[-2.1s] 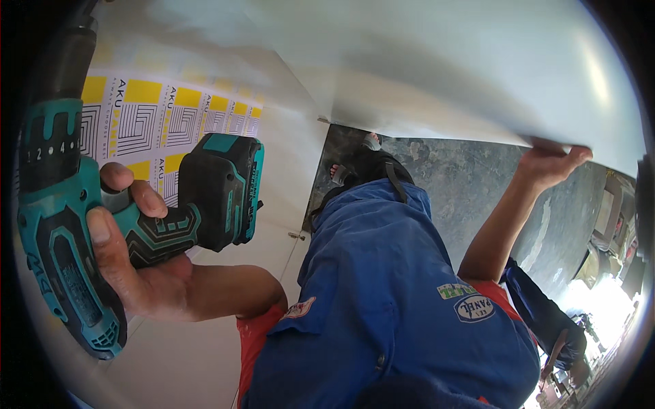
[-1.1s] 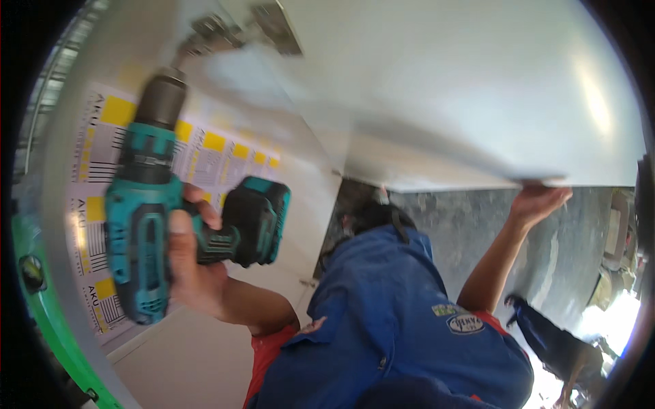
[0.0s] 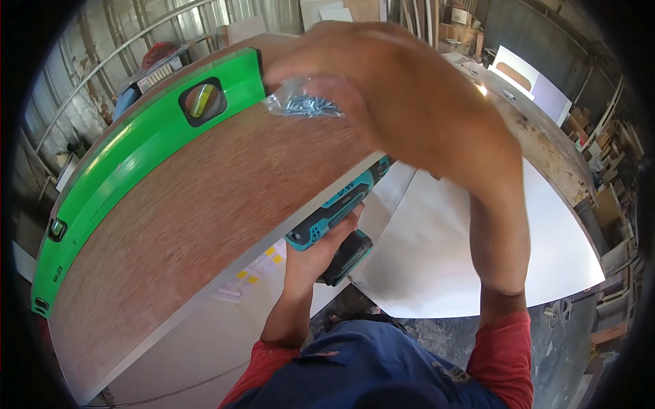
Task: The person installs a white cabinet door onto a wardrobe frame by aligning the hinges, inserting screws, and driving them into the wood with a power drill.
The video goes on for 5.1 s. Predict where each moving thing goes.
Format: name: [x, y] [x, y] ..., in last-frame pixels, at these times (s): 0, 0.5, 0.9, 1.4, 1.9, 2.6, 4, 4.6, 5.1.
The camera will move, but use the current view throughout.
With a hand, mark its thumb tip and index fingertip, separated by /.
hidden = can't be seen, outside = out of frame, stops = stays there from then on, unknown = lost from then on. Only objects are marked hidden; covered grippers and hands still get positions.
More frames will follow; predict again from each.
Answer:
teal cordless drill: [336, 213] [336, 210] [337, 209] [338, 205] [333, 206] [311, 246] [290, 274] [301, 277] [306, 283]
clear plastic bag of screws: [303, 101] [302, 93] [299, 80] [303, 78] [318, 82] [318, 82] hidden hidden hidden
small metal screw: hidden [337, 53] [385, 70] [352, 67] [374, 127] [389, 177] [312, 227] [315, 247] [322, 259]
left hand: [355, 209]/[354, 195] [356, 205]/[356, 192] [357, 203]/[355, 189] [356, 201]/[358, 194] [354, 202]/[354, 189] [327, 256]/[316, 225] [295, 276]/[293, 265] [306, 273]/[306, 270] [310, 281]/[311, 279]
right hand: [318, 77]/[301, 62] [307, 74]/[317, 75] [336, 80]/[342, 75] [342, 73]/[342, 77] [392, 40]/[400, 46] [405, 175]/[395, 178] [353, 288]/[346, 291] [369, 286]/[361, 289] [349, 270]/[350, 273]

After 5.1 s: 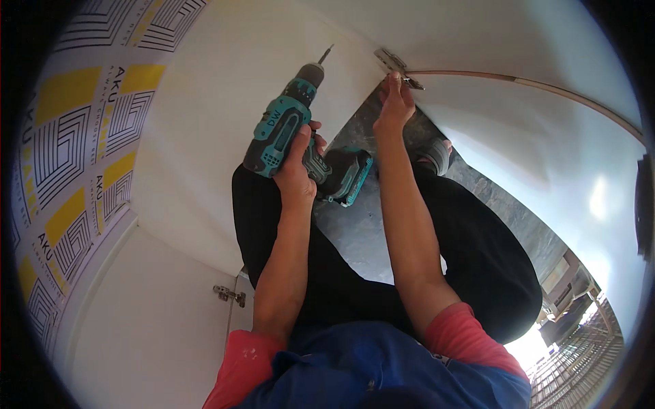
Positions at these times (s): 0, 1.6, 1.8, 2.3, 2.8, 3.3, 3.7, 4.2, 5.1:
teal cordless drill: [293, 133] [305, 147] [316, 143] stops
small metal screw: [332, 47] [355, 55] [360, 59] [357, 61] [352, 63] [353, 68] hidden hidden hidden
left hand: [307, 125]/[304, 116] [318, 138]/[318, 129] [331, 136]/[332, 125] [332, 137]/[336, 125] stops
right hand: [393, 70]/[388, 73] [386, 61]/[379, 61] [396, 64]/[382, 59] [405, 65]/[386, 59] [408, 67]/[388, 59] [409, 69]/[388, 61] stops

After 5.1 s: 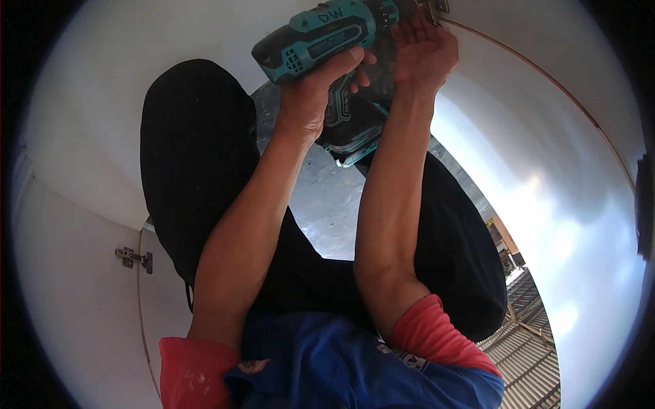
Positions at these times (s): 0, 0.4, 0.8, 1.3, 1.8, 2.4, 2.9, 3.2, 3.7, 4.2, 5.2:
teal cordless drill: [327, 48] [328, 49] [331, 49] [331, 47] [334, 41] [338, 40] [345, 41] [349, 35] [252, 19] [276, 18] [281, 20]
white cabinet door: [558, 174] [558, 174] [558, 174] [558, 174] [558, 174] [558, 174] [558, 174] [558, 174] [558, 174] [576, 197] [548, 182]
left hand: [359, 49]/[363, 40] [360, 51]/[364, 44] [363, 52]/[364, 48] [365, 50]/[365, 48] [371, 44]/[371, 38] [372, 41]/[373, 34] [372, 32]/[372, 24] [383, 28]/[381, 24] outside outside [312, 12]/[307, 3]
right hand: [445, 25]/[426, 10] [443, 27]/[420, 8] [440, 26]/[419, 9] [438, 26]/[424, 17] [437, 27]/[419, 14] [427, 25]/[419, 14] [429, 28]/[413, 19] [442, 69]/[433, 59] [545, 342]/[554, 328] [554, 288]/[558, 262] [534, 277]/[531, 262]

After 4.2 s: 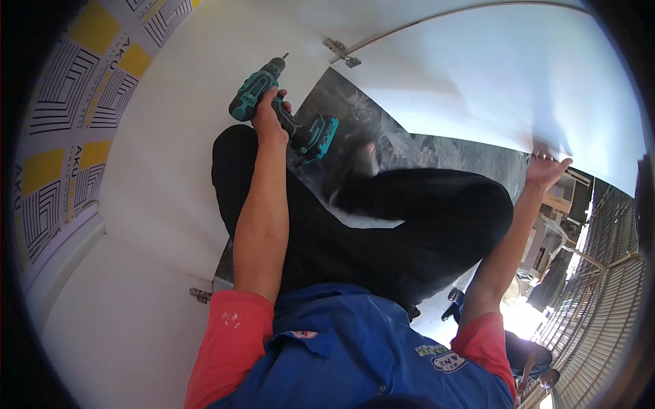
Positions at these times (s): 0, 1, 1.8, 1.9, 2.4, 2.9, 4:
teal cordless drill: [268, 98] [271, 100] [296, 104] [293, 107] [280, 111] [242, 128] [249, 153]
white cabinet door: [507, 77] [479, 88] [484, 72] [493, 78] [468, 75] stops
left hand: [274, 84]/[272, 84] [284, 89]/[280, 86] [309, 97]/[304, 92] [305, 99]/[301, 95] [293, 100]/[292, 96] [256, 110]/[253, 103] [260, 143]/[245, 132]
right hand: [569, 156]/[558, 139] [544, 162]/[537, 160] [550, 147]/[541, 144] [544, 144]/[538, 139] [486, 138]/[481, 137] [367, 95]/[354, 95] [327, 83]/[320, 83]

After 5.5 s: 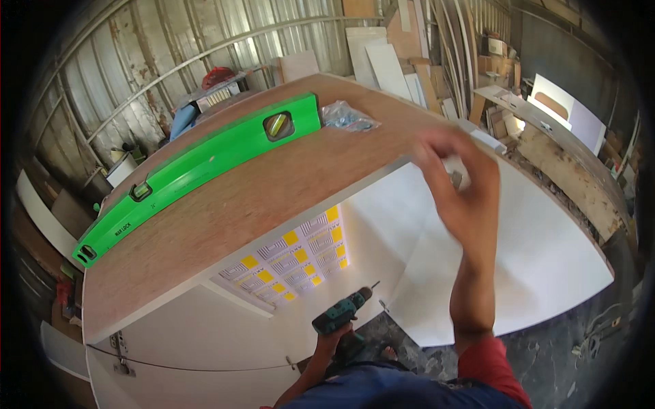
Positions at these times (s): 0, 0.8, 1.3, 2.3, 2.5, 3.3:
teal cordless drill: [341, 315] [329, 315] [324, 315] [360, 289] [362, 286] [368, 278]
left hand: [351, 321]/[350, 312] [336, 322]/[338, 313] [335, 322]/[336, 312] [373, 291]/[378, 281] [377, 288]/[382, 280] [383, 280]/[387, 275]
right hand: [420, 153]/[420, 146] [400, 115]/[393, 117] [445, 143]/[440, 141] [433, 237]/[425, 235] [433, 233]/[424, 233] [437, 225]/[428, 224]

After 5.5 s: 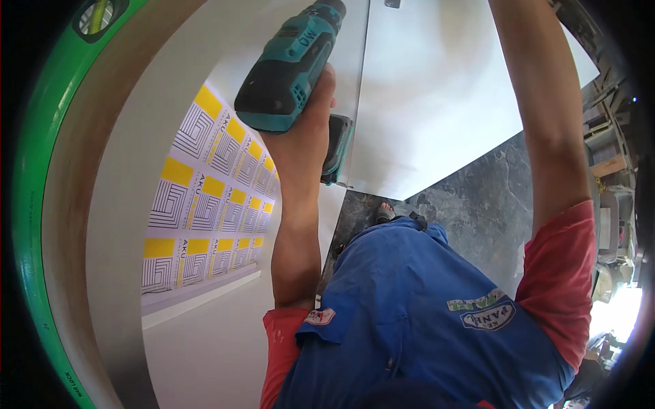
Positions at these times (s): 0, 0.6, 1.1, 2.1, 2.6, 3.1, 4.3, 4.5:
teal cordless drill: [294, 77] [294, 69] [296, 73] [293, 168] [301, 174] [307, 180] [312, 263] [309, 252]
left hand: [329, 70]/[329, 67] [322, 83]/[325, 55] [330, 64]/[320, 56] [311, 162]/[309, 157] [320, 172]/[317, 166] [326, 175]/[321, 168] [322, 255]/[316, 256] [311, 244]/[307, 244]

